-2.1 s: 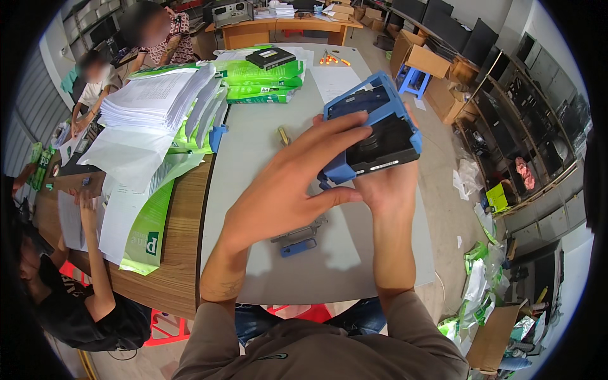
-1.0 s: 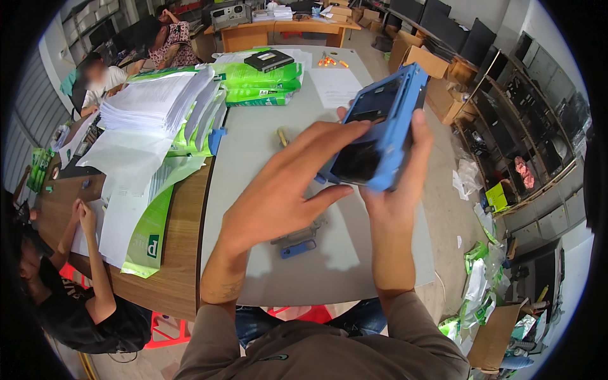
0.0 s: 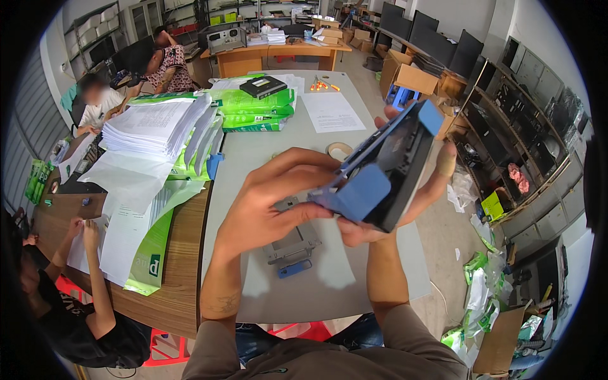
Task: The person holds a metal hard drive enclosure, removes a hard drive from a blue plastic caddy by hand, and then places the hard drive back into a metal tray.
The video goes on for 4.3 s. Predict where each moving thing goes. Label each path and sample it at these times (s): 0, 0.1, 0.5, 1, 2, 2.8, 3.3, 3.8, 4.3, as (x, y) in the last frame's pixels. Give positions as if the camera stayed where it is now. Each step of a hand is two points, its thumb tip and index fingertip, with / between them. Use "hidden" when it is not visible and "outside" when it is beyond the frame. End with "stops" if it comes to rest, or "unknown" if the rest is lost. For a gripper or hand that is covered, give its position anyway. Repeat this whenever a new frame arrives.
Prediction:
silver and black hard drive: (397, 171) (397, 173) (360, 167) (315, 178) (291, 176) (298, 178) (314, 160) (328, 161) (330, 163)
blue plastic drive caddy: (372, 163) (370, 157) (336, 133) (280, 165) (270, 178) (282, 187) (299, 172) (307, 158) (317, 159)
left hand: (325, 211)/(333, 183) (325, 207)/(330, 175) (305, 177)/(295, 134) (287, 159)/(286, 121) (272, 142)/(288, 138) (265, 144)/(289, 132) (239, 135)/(290, 112) (312, 148)/(312, 127) (318, 150)/(315, 124)
right hand: (337, 231)/(455, 147) (339, 234)/(452, 140) (398, 169)/(353, 125) (344, 138)/(301, 138) (284, 231)/(312, 128) (287, 254)/(304, 131) (296, 203)/(337, 112) (329, 143)/(350, 122) (324, 152)/(353, 124)

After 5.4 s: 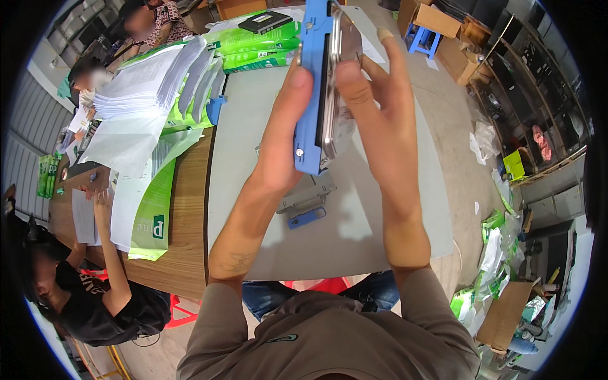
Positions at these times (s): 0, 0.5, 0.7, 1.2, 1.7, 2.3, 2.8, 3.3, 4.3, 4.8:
silver and black hard drive: (336, 84) (320, 72) (348, 59) (315, 49) (353, 53) (300, 69) (276, 59) (271, 58) (280, 61) (291, 68)
blue plastic drive caddy: (313, 84) (261, 86) (285, 73) (292, 62) (345, 57) (308, 68) (274, 59) (267, 59) (278, 63) (290, 70)
left hand: (294, 68)/(332, 63) (234, 73)/(304, 50) (272, 49)/(315, 46) (276, 48)/(297, 31) (314, 37)/(325, 43) (269, 52)/(291, 51) (267, 53)/(258, 37) (271, 83)/(233, 33) (264, 69)/(249, 33) (255, 66)/(259, 35)
right hand: (333, 70)/(379, 40) (332, 89)/(382, 26) (355, 79)/(429, 21) (396, 64)/(396, 35) (424, 78)/(410, 37) (394, 98)/(374, 32) (345, 147)/(369, 40) (352, 163)/(378, 48) (379, 165)/(405, 45) (401, 173)/(423, 39)

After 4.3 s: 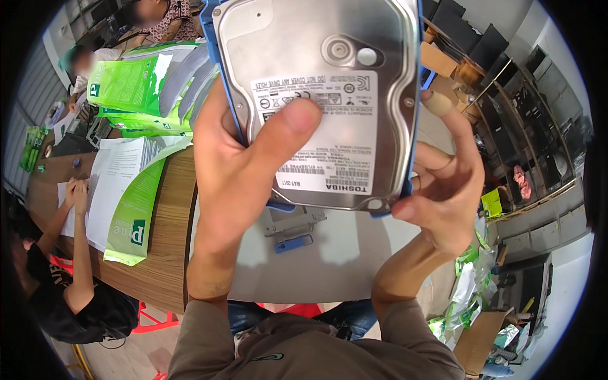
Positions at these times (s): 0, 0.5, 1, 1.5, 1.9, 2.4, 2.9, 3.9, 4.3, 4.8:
silver and black hard drive: (319, 97) (328, 106) (326, 103) (322, 97) (328, 98) (324, 99) (324, 111) (331, 112) (424, 115) (446, 124)
blue plastic drive caddy: (317, 99) (327, 108) (325, 104) (322, 99) (335, 100) (334, 102) (326, 114) (327, 112) (387, 106) (415, 110)
left hand: (318, 108)/(293, 60) (317, 106)/(304, 65) (329, 115)/(305, 69) (315, 110)/(284, 68) (303, 117)/(273, 71) (285, 122)/(258, 75) (325, 128)/(288, 67) (338, 119)/(303, 77) (368, 210)/(362, 114) (366, 218)/(383, 131)
right hand: (394, 210)/(423, 97) (411, 217)/(439, 94) (419, 200)/(441, 99) (411, 214)/(438, 104) (417, 215)/(446, 113) (419, 233)/(445, 118) (385, 214)/(385, 110) (412, 180)/(410, 83) (450, 126)/(441, 93) (475, 140)/(462, 103)

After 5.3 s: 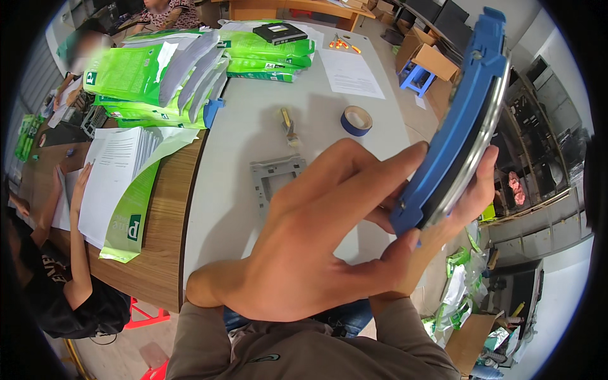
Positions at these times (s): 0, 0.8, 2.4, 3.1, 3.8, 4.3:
silver and black hard drive: (472, 144) (480, 141) (388, 149) (375, 170) (399, 194) (424, 182)
blue plastic drive caddy: (451, 128) (458, 122) (367, 133) (354, 132) (385, 166) (424, 156)
left hand: (389, 238)/(410, 149) (383, 223)/(402, 160) (266, 160)/(299, 41) (366, 219)/(296, 93) (393, 243)/(305, 124) (402, 211)/(293, 109)
right hand: (488, 148)/(462, 113) (502, 164)/(492, 110) (396, 177)/(449, 90) (476, 227)/(509, 132) (476, 209)/(536, 189) (492, 190)/(533, 166)

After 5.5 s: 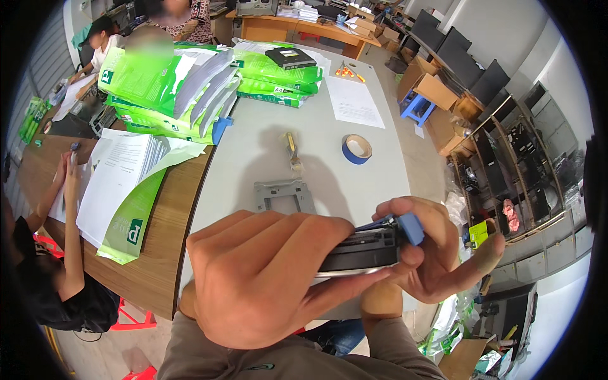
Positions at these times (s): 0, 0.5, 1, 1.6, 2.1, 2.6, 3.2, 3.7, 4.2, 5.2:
silver and black hard drive: (347, 255) (342, 247) (343, 233) (331, 210) (423, 196) (414, 183) (408, 174) (413, 161) (403, 159) (388, 181)
blue plastic drive caddy: (380, 231) (375, 223) (376, 215) (365, 193) (396, 176) (375, 167) (376, 146) (399, 125) (389, 121) (362, 177)
left hand: (358, 272)/(336, 229) (353, 265)/(321, 235) (363, 257)/(331, 211) (361, 245)/(332, 169) (360, 221)/(366, 122) (343, 202)/(344, 120) (337, 189)/(329, 115) (343, 183)/(328, 117) (363, 185)/(332, 111) (370, 173)/(356, 108)
right hand: (388, 265)/(512, 239) (410, 253)/(505, 203) (384, 254)/(485, 201) (341, 247)/(401, 146) (462, 196)/(473, 136) (450, 184)/(461, 127) (442, 177)/(460, 125) (448, 167)/(445, 122) (436, 166)/(424, 127) (418, 170)/(431, 119)

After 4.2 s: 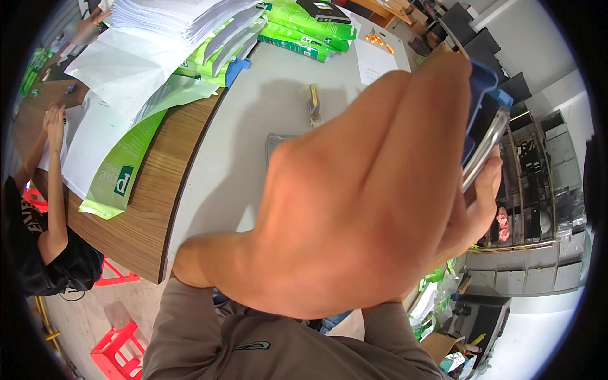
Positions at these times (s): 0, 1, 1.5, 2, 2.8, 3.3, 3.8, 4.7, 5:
silver and black hard drive: (483, 150) (460, 169) (408, 136) (414, 135) (430, 140) (431, 138) (410, 146) (464, 223) (455, 182)
blue plastic drive caddy: (478, 104) (436, 156) (404, 133) (413, 133) (430, 139) (431, 138) (410, 146) (461, 209) (450, 171)
metal drive tray with blue handle: (275, 147) (275, 147) (275, 147) (275, 147) (275, 147) (275, 147) (275, 147) (347, 267) (349, 271)
left hand: (466, 170)/(472, 70) (492, 161)/(455, 77) (365, 33)/(387, 44) (361, 43)/(388, 47) (434, 76)/(408, 18) (451, 105)/(417, 35) (342, 170)/(342, 147) (327, 178)/(328, 173) (326, 192)/(324, 194)
right hand: (499, 166)/(484, 121) (485, 165)/(492, 116) (444, 135)/(471, 104) (445, 142)/(492, 108) (454, 128)/(469, 103) (456, 122)/(473, 97) (421, 133)/(460, 98) (489, 243)/(500, 208) (483, 211)/(495, 168)

